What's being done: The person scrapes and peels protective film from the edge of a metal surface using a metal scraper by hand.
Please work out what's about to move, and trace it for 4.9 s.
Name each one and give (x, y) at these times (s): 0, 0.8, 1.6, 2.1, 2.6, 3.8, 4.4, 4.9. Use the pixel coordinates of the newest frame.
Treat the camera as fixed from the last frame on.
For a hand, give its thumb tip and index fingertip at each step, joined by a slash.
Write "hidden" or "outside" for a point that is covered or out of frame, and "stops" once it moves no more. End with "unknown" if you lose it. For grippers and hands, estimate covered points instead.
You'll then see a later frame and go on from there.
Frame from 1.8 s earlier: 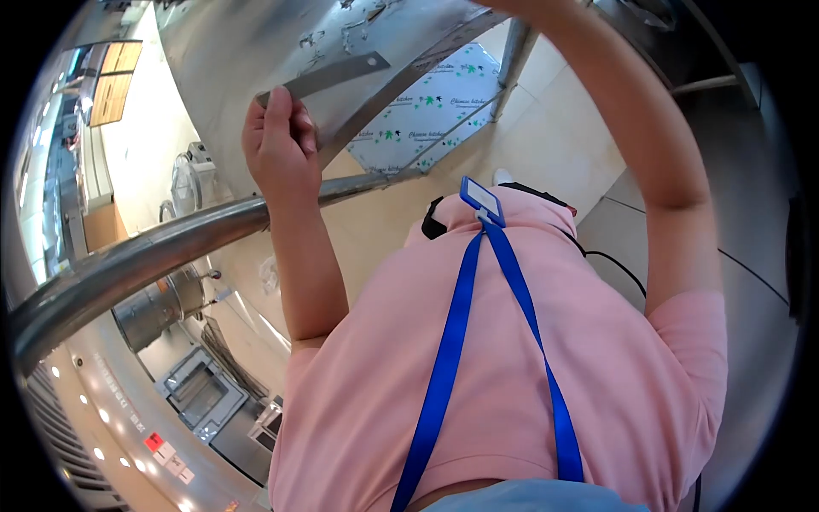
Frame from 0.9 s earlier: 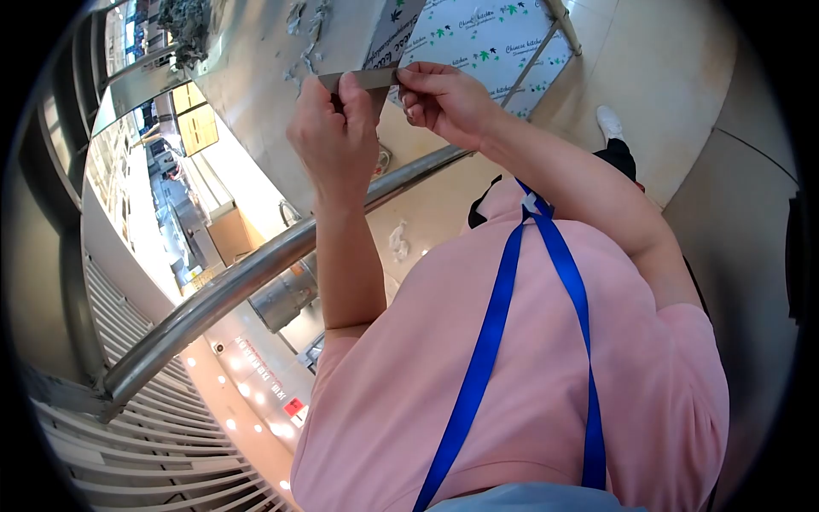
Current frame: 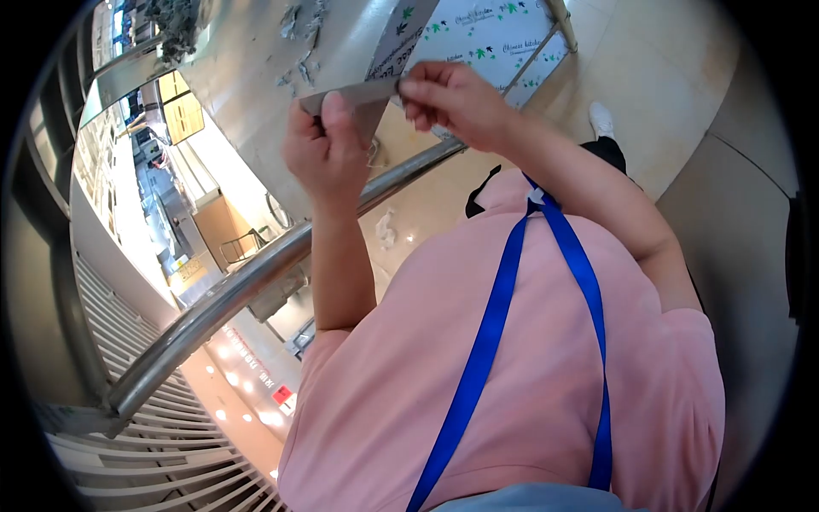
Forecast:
flat metal scraper blade: (354, 95) (365, 96) (347, 35) (303, 79) hidden (384, 100) (371, 101) (359, 109)
left hand: (332, 93)/(340, 112) (335, 90)/(350, 104) (283, 65)/(291, 74) (266, 47)/(267, 39) (213, 112)/(188, 120) (380, 109)/(389, 116) (370, 104)/(374, 116) (357, 112)/(361, 120)
right hand: (405, 80)/(406, 98) (409, 96)/(411, 118) (394, 30)/(419, 40) (352, 17)/(372, 7) outside (418, 74)/(429, 91) (407, 71)/(417, 88) (394, 72)/(407, 86)

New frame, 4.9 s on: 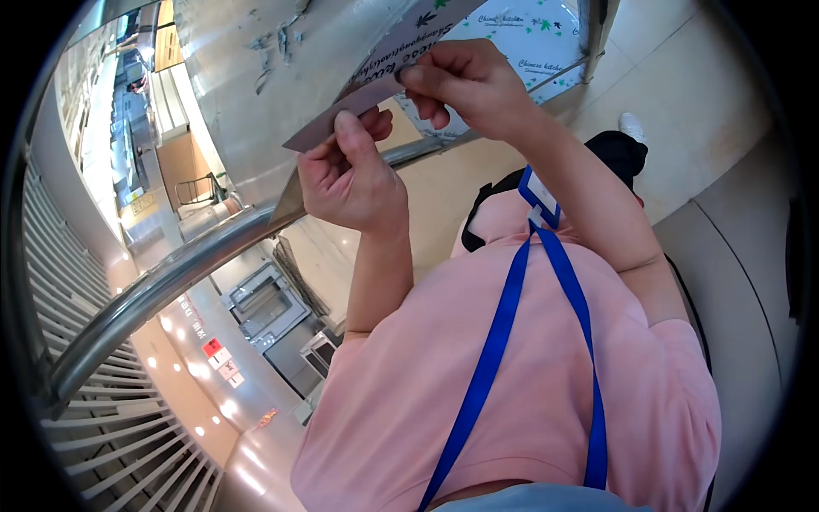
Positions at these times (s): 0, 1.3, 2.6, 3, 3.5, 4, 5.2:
flat metal scraper blade: (346, 110) (360, 107) (353, 107) (353, 104) (351, 124) (257, 143) (269, 129)
left hand: (342, 115)/(344, 123) (351, 116)/(357, 110) (347, 117)/(354, 116) (347, 111)/(352, 104) (327, 136)/(328, 130) (247, 161)/(254, 156) unknown
right hand: (403, 74)/(412, 94) (415, 74)/(416, 92) (415, 84)/(406, 100) (414, 75)/(411, 95) (418, 84)/(406, 102) (428, 74)/(421, 81) (424, 84)/(421, 94)

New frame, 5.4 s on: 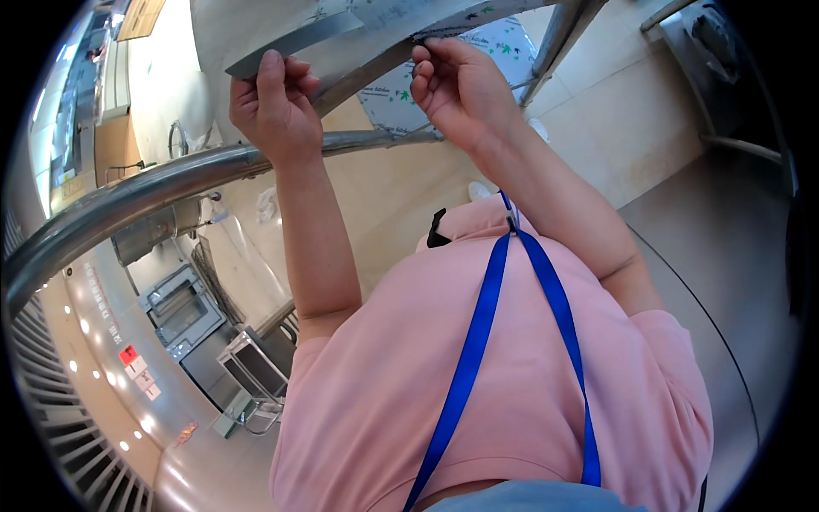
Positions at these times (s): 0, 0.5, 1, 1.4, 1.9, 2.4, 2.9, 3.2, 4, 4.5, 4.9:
flat metal scraper blade: (294, 41) (293, 44) (294, 43) (292, 44) (292, 41) (291, 37) (348, 73) (369, 47) (381, 24) (391, 18) (403, 18)
left hand: (268, 56)/(274, 54) (265, 58)/(274, 56) (266, 56)/(274, 55) (265, 58)/(274, 56) (263, 55)/(269, 54) (263, 51)/(270, 49) (329, 70)/(332, 73) (365, 48)/(360, 45) (409, 17)/(388, 22) (418, 10)/(405, 19) (428, 15)/(412, 27)
right hand: (435, 42)/(430, 47) (434, 43)/(427, 50) (439, 44)/(432, 54) (437, 45)/(432, 51) (442, 43)/(434, 48) (430, 37)/(425, 43) (430, 67)/(412, 74) (419, 62)/(407, 66) (427, 43)/(416, 50) (439, 37)/(428, 46) (444, 40)/(432, 49)

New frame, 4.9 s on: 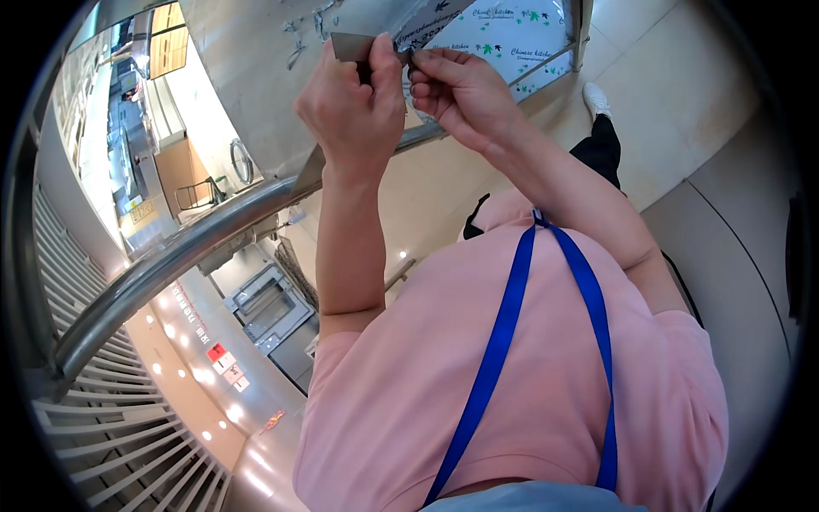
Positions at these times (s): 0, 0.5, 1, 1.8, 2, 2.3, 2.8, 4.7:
flat metal scraper blade: (371, 49) (371, 40) (382, 43) (389, 50) (376, 58) (293, 91) (289, 82) (290, 80)
left hand: (387, 42)/(376, 59) (392, 35)/(378, 53) (396, 41)/(385, 56) (400, 43)/(392, 65) (374, 50)/(379, 66) (262, 94)/(285, 101) (261, 90)/(282, 97) (266, 88)/(277, 91)
right hand: (423, 52)/(416, 63) (425, 49)/(415, 58) (430, 54)/(422, 66) (440, 53)/(426, 61) (433, 62)/(426, 67) (424, 62)/(441, 38) (415, 62)/(420, 59) outside

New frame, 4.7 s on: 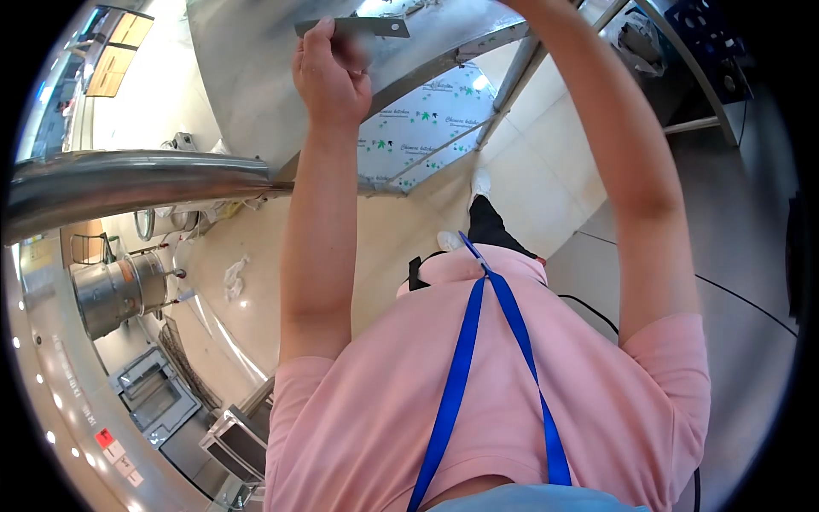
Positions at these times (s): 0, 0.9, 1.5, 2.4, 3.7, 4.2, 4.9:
flat metal scraper blade: (352, 27) (354, 23) (357, 20) (359, 20) (362, 20) (389, 32) (429, 52)
right hand: outside (467, 65)/(475, 63) (468, 51)/(474, 49) (475, 62)/(484, 61) (538, 44)/(545, 44) unknown

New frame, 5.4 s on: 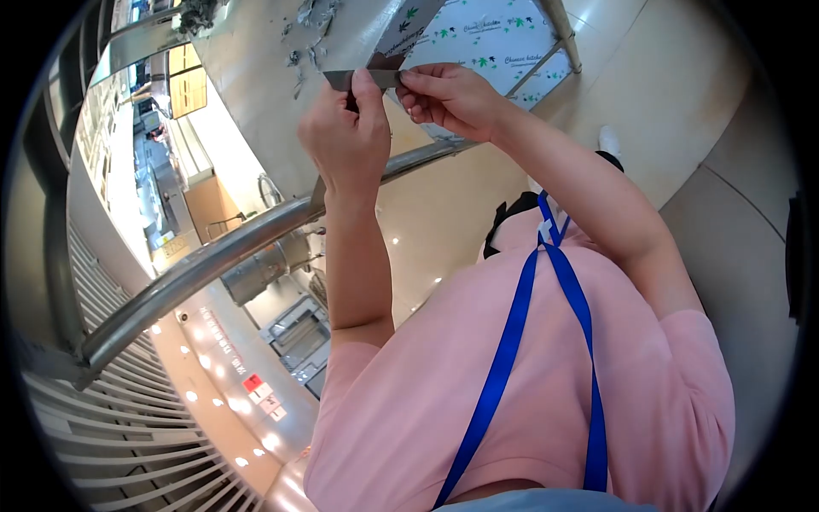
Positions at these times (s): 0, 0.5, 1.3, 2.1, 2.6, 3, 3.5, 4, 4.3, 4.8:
flat metal scraper blade: (365, 79) (348, 61) (329, 58) (338, 64) (365, 82) (353, 55) (341, 55) stops
left hand: (362, 70)/(365, 86) (340, 55)/(339, 75) (328, 48)/(326, 60) (313, 51)/(328, 70) (349, 81)/(346, 103) (349, 49)/(342, 70) (339, 46)/(334, 60) stops
right hand: (406, 73)/(405, 89) (393, 60)/(384, 77) (383, 47)/(378, 70) (387, 79)/(380, 95) (414, 70)/(403, 86) (403, 55)/(393, 64) (397, 49)/(388, 57) (398, 45)/(389, 55) (398, 44)/(388, 52) (398, 37)/(389, 47)

